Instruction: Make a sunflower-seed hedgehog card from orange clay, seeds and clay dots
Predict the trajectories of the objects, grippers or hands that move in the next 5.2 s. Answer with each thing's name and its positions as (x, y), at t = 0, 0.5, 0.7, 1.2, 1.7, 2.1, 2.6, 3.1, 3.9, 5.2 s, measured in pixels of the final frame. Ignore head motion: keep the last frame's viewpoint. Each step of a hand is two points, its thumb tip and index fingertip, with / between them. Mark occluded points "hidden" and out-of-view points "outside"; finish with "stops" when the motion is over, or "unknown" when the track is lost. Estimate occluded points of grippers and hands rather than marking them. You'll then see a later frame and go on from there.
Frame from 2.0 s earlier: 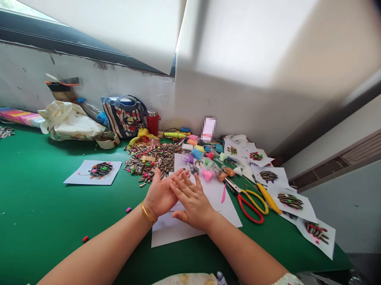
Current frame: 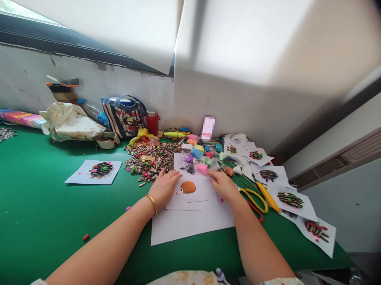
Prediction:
white card with orange clay hedgehog: (189, 191) (189, 193) (189, 193) (189, 193) (192, 183) (188, 198) (185, 196) stops
small gray clay piece: hidden hidden hidden hidden hidden hidden (220, 188) (207, 180) (201, 185) (200, 184)
left hand: (174, 183)/(184, 177) (174, 182)/(179, 180) (175, 186)/(177, 182) (175, 187)/(174, 183) (179, 184)/(176, 187) (177, 181)/(182, 174) (172, 182)/(177, 179) (171, 181)/(177, 180) (174, 184)/(181, 179) (174, 184)/(182, 179)
right hand: (213, 178)/(206, 174) (205, 182)/(199, 177) (205, 182)/(199, 176) (202, 187)/(201, 176) (208, 176)/(205, 177) (194, 177)/(190, 178) (220, 179)/(220, 183) (206, 181)/(204, 179) (208, 187)/(200, 184) (207, 187)/(198, 185)

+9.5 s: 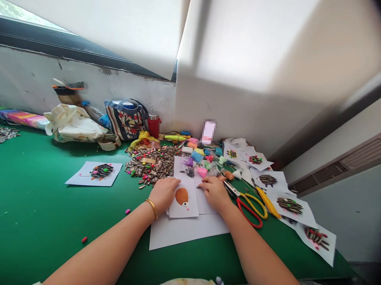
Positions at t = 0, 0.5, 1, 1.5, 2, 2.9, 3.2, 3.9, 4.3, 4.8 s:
small gray clay piece: (199, 187) (198, 187) (198, 184) (199, 185) (198, 186) (197, 185) (192, 185) stops
right hand: (207, 189)/(198, 186) (206, 188)/(196, 185) (206, 187)/(197, 182) (207, 187)/(198, 182) (207, 189)/(197, 185) (199, 187)/(196, 185) (193, 186)/(189, 185) (226, 178)/(223, 180) (237, 191)/(236, 193) (225, 195)/(221, 194)

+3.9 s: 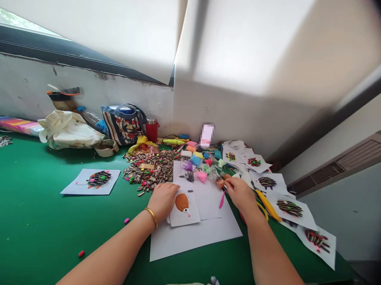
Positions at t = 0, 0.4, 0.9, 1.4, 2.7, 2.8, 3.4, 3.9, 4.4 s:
pink plastic sculpting tool: (222, 200) (222, 200) (222, 200) (225, 205) (206, 190) (202, 195) (197, 199) (196, 199) (194, 196)
right hand: (226, 183)/(223, 184) (237, 194)/(236, 197) (226, 199)/(222, 199) (226, 199)/(222, 199) (209, 194)/(205, 190) (203, 192)/(198, 192) (196, 199)/(192, 199) stops

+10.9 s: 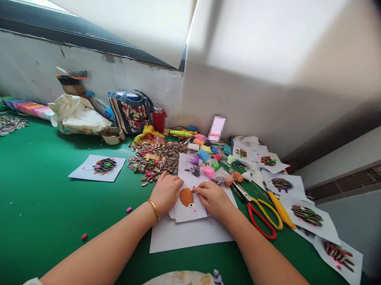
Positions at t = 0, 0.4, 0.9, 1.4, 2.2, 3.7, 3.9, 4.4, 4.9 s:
small gray clay offcut: (194, 187) (194, 187) (194, 187) (195, 187) (197, 188) (195, 199) stops
left hand: (179, 186)/(185, 184) (179, 186)/(185, 185) (179, 186)/(184, 185) (179, 186)/(185, 185) (179, 186)/(185, 185) (175, 183)/(173, 179) (176, 183)/(173, 179) (175, 178)/(172, 179) (176, 178)/(178, 176)
right hand: (200, 194)/(191, 190) (200, 195)/(191, 191) (200, 195)/(191, 191) (201, 191)/(193, 189) (201, 190)/(196, 188) (204, 194)/(201, 192) (204, 194)/(200, 191) (202, 195)/(196, 193) (200, 199)/(192, 196)

